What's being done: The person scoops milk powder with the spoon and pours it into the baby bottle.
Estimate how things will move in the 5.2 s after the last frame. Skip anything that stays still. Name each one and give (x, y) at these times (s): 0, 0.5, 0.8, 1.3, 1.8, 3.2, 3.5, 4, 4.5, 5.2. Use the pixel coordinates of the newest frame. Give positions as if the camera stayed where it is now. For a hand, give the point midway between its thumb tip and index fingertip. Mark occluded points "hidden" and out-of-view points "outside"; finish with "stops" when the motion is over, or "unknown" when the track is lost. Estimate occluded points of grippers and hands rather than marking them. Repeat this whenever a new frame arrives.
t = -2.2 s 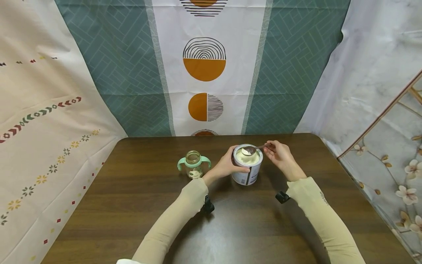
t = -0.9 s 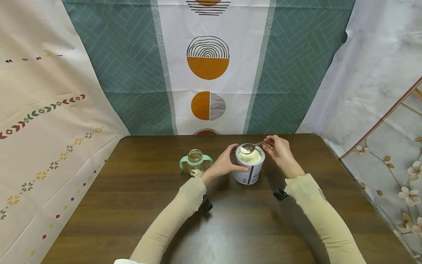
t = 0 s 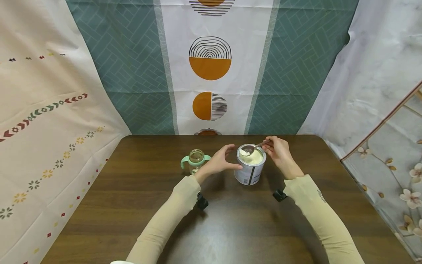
translucent gray spoon: (255, 146) (250, 146) (249, 146) (246, 145) (243, 145) (236, 143) (234, 143) (230, 143) (226, 145) (218, 144)
left hand: (236, 156) (234, 155) (233, 153) (231, 151) (226, 149) (210, 142) (206, 142) (202, 146) (199, 149) (200, 153)
right hand: (266, 138) (262, 138) (261, 137) (259, 137) (255, 136) (248, 136) (246, 135) (242, 136) (239, 137) (231, 137)

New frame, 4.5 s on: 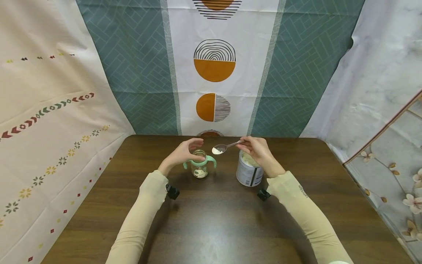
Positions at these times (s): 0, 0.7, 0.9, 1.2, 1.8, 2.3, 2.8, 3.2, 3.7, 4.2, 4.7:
translucent gray spoon: (229, 146) (221, 145) (218, 144) (214, 144) (209, 148) (205, 152) (206, 152) (209, 147) (214, 144) (217, 144) (221, 143)
right hand: (242, 138) (233, 138) (231, 137) (227, 138) (217, 141) (208, 153) (209, 152) (218, 141) (227, 138) (230, 137) (235, 135)

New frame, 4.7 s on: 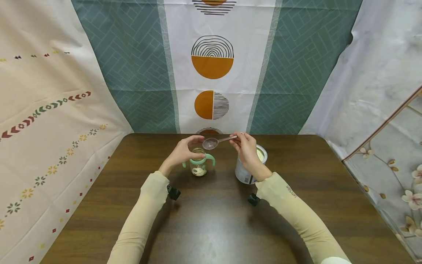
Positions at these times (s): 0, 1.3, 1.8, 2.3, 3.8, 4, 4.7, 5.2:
translucent gray spoon: (220, 141) (232, 142) (237, 142) (241, 143) (260, 146) (261, 145) (260, 146) (261, 150)
left hand: (202, 147) (213, 149) (217, 149) (222, 151) (233, 155) (235, 155) (241, 156) (243, 157)
right hand: (234, 133) (245, 132) (250, 132) (254, 132) (269, 129) (268, 129) (267, 133) (271, 140)

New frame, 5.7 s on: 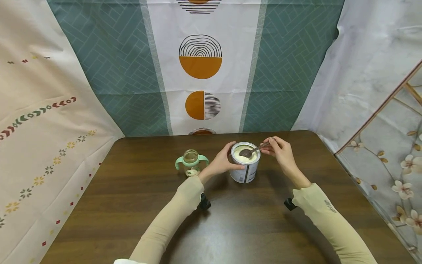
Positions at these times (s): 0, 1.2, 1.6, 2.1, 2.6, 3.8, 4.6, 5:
left hand: (238, 154) (241, 154) (241, 153) (240, 154) (240, 154) (238, 154) (233, 153) (229, 151)

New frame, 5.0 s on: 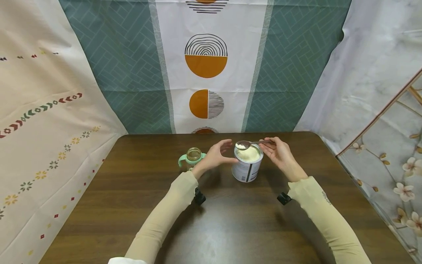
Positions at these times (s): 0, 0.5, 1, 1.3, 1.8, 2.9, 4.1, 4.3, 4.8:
translucent gray spoon: (253, 143) (248, 141) (244, 141) (241, 140) (238, 141) (228, 140) (209, 144) (206, 145) (202, 147)
left hand: (233, 150) (229, 149) (224, 146) (222, 146) (218, 143) (203, 146) (197, 153) stops
right hand: (266, 138) (262, 136) (258, 135) (255, 135) (253, 135) (242, 135) (221, 139) (218, 139) (210, 142)

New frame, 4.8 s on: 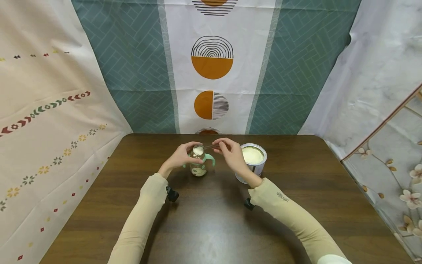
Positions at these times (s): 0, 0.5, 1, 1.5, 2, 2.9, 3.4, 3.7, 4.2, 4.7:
translucent gray spoon: (207, 147) (202, 154) (202, 154) (206, 151) (209, 148) (218, 142) (228, 139) (235, 138) (243, 141) (254, 143)
left hand: (201, 153) (201, 154) (201, 153) (201, 153) (201, 152) (202, 147) (205, 144) (211, 144) (217, 147) (224, 147)
right hand: (214, 143) (207, 156) (209, 160) (211, 150) (221, 142) (231, 136) (242, 132) (249, 132) (255, 131) (265, 130)

